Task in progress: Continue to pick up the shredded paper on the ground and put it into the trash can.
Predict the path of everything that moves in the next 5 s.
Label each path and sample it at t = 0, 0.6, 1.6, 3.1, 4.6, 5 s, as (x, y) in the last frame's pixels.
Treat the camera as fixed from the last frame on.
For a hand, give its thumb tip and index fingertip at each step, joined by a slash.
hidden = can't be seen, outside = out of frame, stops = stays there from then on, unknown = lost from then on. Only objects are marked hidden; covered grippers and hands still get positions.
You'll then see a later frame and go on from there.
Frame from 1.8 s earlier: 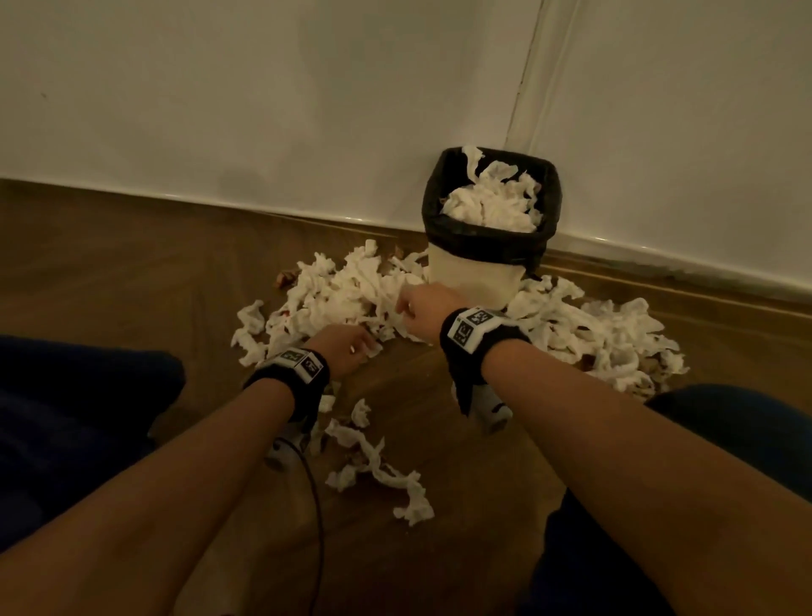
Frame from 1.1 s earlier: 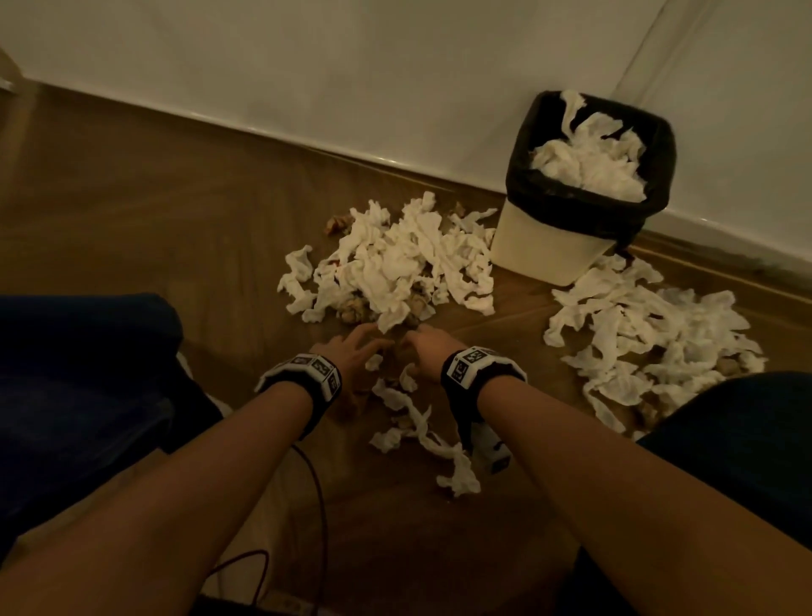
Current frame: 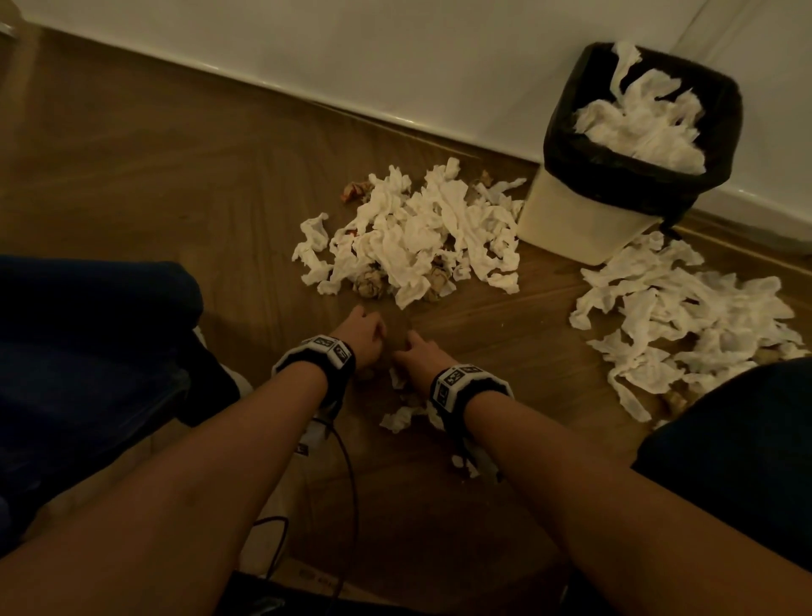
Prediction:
long twisted white paper strip: (429, 413) (432, 326) outside (690, 116) hidden hidden
left hand: (377, 338)/(380, 334) (383, 308)/(373, 320) (496, 179)/(544, 162) (606, 142)/(631, 136) (630, 151)/(620, 145) (641, 92)/(616, 114)
right hand: (411, 383)/(396, 366) (436, 325)/(421, 319) outside (713, 111)/(702, 83) (640, 156)/(639, 161) (703, 83)/(694, 100)

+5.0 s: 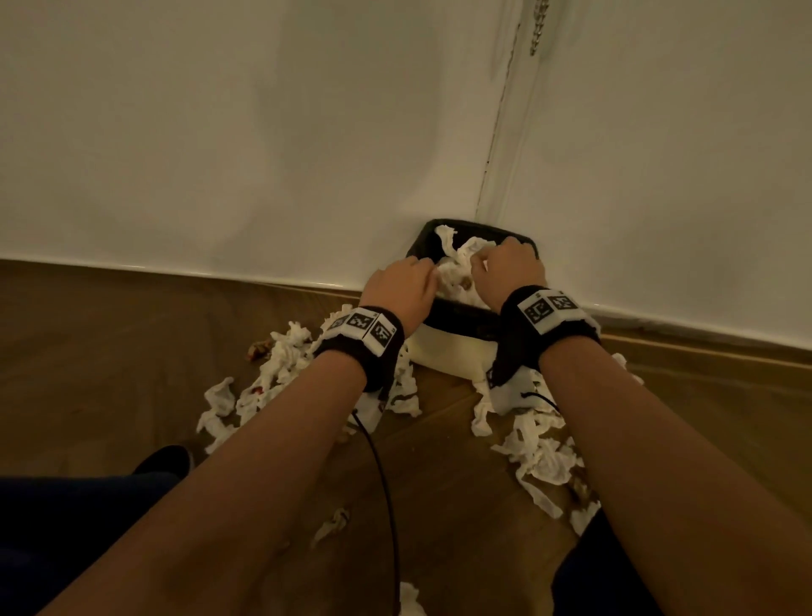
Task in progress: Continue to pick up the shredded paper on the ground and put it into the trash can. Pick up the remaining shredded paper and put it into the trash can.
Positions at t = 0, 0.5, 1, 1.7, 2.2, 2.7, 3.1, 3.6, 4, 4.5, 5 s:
small white paper scrap: (410, 601) (410, 601) (410, 601) (410, 601) outside (430, 591) (449, 551) (478, 459) (529, 279) (514, 263) hidden
twisted brown paper scrap: (331, 526) (331, 526) (331, 526) (331, 526) (338, 512) (336, 512) (334, 510) (372, 449) (434, 282) (460, 252) (438, 260)
left hand: (436, 267)/(430, 278) (347, 398)/(352, 393) (317, 493)/(288, 467) (349, 500)/(310, 505) (351, 521)/(325, 512) (333, 525)/(322, 505) (338, 525)/(338, 519) (380, 461)/(384, 456) (450, 285)/(449, 279) (471, 264)/(459, 238) (390, 325)/(401, 314)
right hand: (478, 252)/(483, 258) (420, 386)/(422, 397) (395, 556)/(411, 543) outside/(375, 571) outside (409, 613)/(417, 603) (443, 553)/(453, 563) (469, 460)/(470, 462) (543, 291)/(525, 289) (506, 268)/(522, 238) (448, 330)/(448, 331)

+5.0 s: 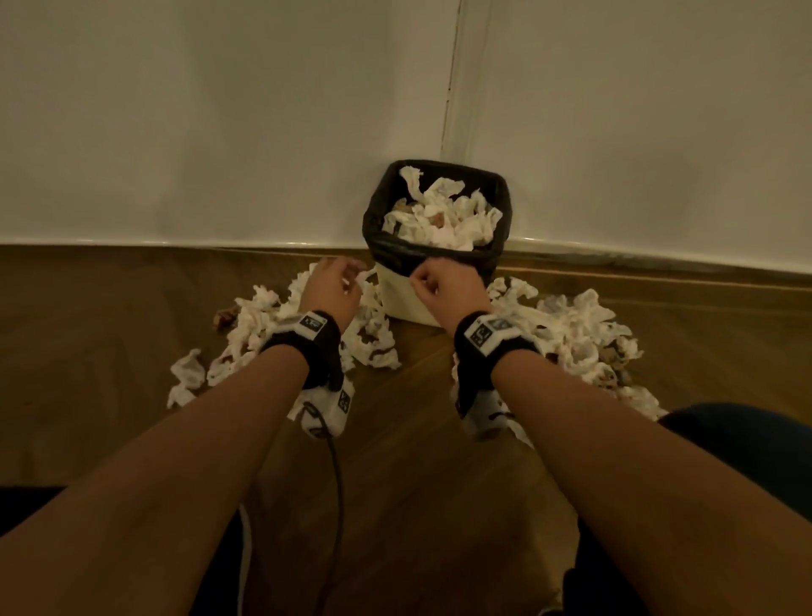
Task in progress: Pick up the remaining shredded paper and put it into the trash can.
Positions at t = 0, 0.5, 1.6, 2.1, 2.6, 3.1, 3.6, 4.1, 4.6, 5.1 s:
left hand: (352, 278)/(363, 265) (324, 372)/(332, 360) (399, 404)/(393, 396) (374, 382)/(376, 390) (396, 239)/(400, 240) (408, 208)/(410, 213) (403, 205)/(394, 223) (313, 259)/(331, 243) (317, 335)/(329, 319) (345, 361)/(367, 337)
right hand: (412, 276)/(413, 278) (431, 391)/(432, 377) (441, 377)/(438, 380) (449, 367)/(443, 372) (447, 209)/(442, 217) (467, 218)/(468, 222) (462, 213)/(476, 228) (351, 273)/(348, 273) (372, 361)/(377, 346) (407, 361)/(396, 345)

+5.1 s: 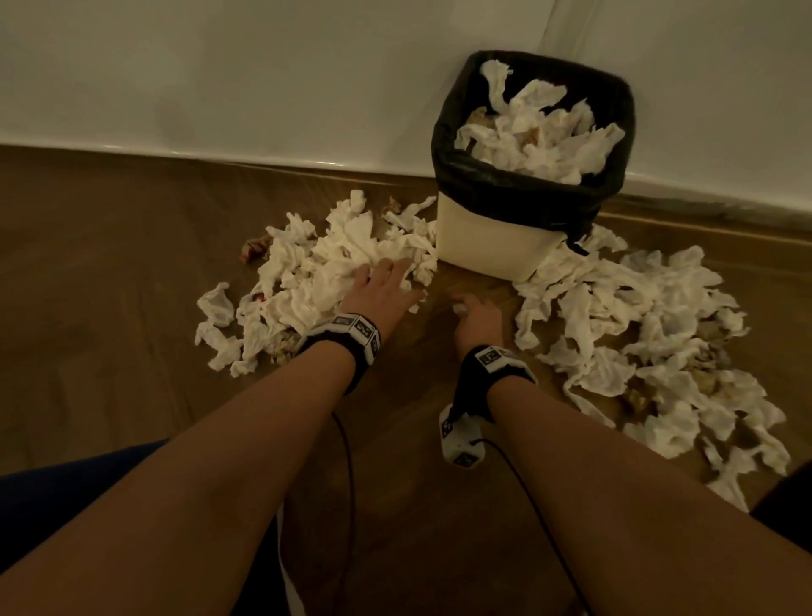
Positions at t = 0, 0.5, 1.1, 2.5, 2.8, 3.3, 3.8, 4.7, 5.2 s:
torn white tissue piece: (458, 309) (471, 299) (517, 319) outside (640, 45) (561, 151) hidden hidden hidden
left hand: (397, 311)/(423, 285) (406, 302)/(411, 285) (423, 300)/(420, 279) outside (567, 19)/outside (516, 133)/(522, 136) (512, 167)/(495, 176) (372, 270)/(384, 262) (353, 304)/(370, 297)
right hand: (467, 316)/(454, 297) (464, 315)/(463, 302) (511, 346)/(501, 324) outside (635, 53)/(637, 31) (577, 152)/(574, 145) (524, 183)/(523, 164) (458, 307)/(454, 302) (453, 349)/(451, 325)

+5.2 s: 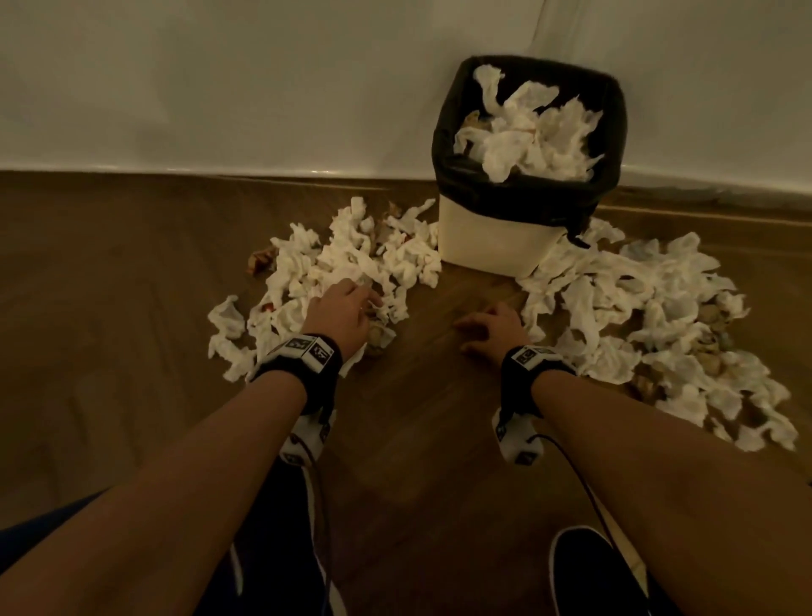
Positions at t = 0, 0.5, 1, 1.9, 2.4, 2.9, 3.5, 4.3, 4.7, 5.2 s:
crumpled white and brown paper clump: (378, 328) (378, 328) (388, 330) (392, 308) (471, 56) (535, 61) (504, 131) hidden hidden (523, 147)
left hand: (360, 309)/(377, 302) (361, 308)/(378, 295) (394, 338)/(397, 318) (400, 283)/(395, 280) (485, 39)/(478, 13) (561, 42)/(551, 31) (496, 75)/(494, 93) (507, 161)/(495, 176) (410, 133)/(424, 143) (325, 262)/(330, 257)
right hand: (460, 348)/(456, 325) (459, 330)/(457, 332) (477, 310)/(474, 315) (459, 302)/(455, 302) (582, 50)/(577, 72) (602, 59)/(611, 109) (513, 122)/(496, 107) (516, 166)/(519, 141) (472, 77)/(463, 87) (369, 216)/(368, 225)

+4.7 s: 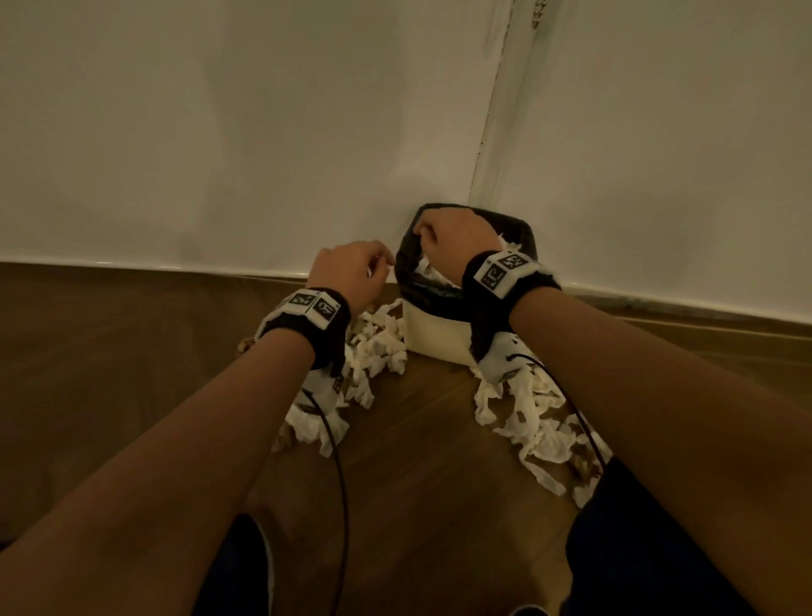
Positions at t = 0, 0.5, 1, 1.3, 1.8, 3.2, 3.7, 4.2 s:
crumpled white paper shred: hidden hidden hidden (313, 379) (305, 348) (390, 260) (544, 182) (506, 194)
small white paper shred: hidden hidden hidden hidden (372, 374) (466, 273) (575, 237) (549, 225)
left hand: (381, 258)/(392, 263) (310, 348)/(314, 344) (301, 399)/(317, 372) (307, 391)/(306, 383) (301, 355)/(310, 341) (375, 272)/(382, 249) (543, 195)/(541, 170) (503, 191)/(507, 180)
right hand: (423, 226)/(419, 229) (348, 312)/(348, 319) (380, 356)/(377, 363) (384, 363)/(380, 370) (370, 405)/(364, 402) (470, 292)/(456, 265) (586, 230)/(576, 232) (572, 210)/(551, 215)

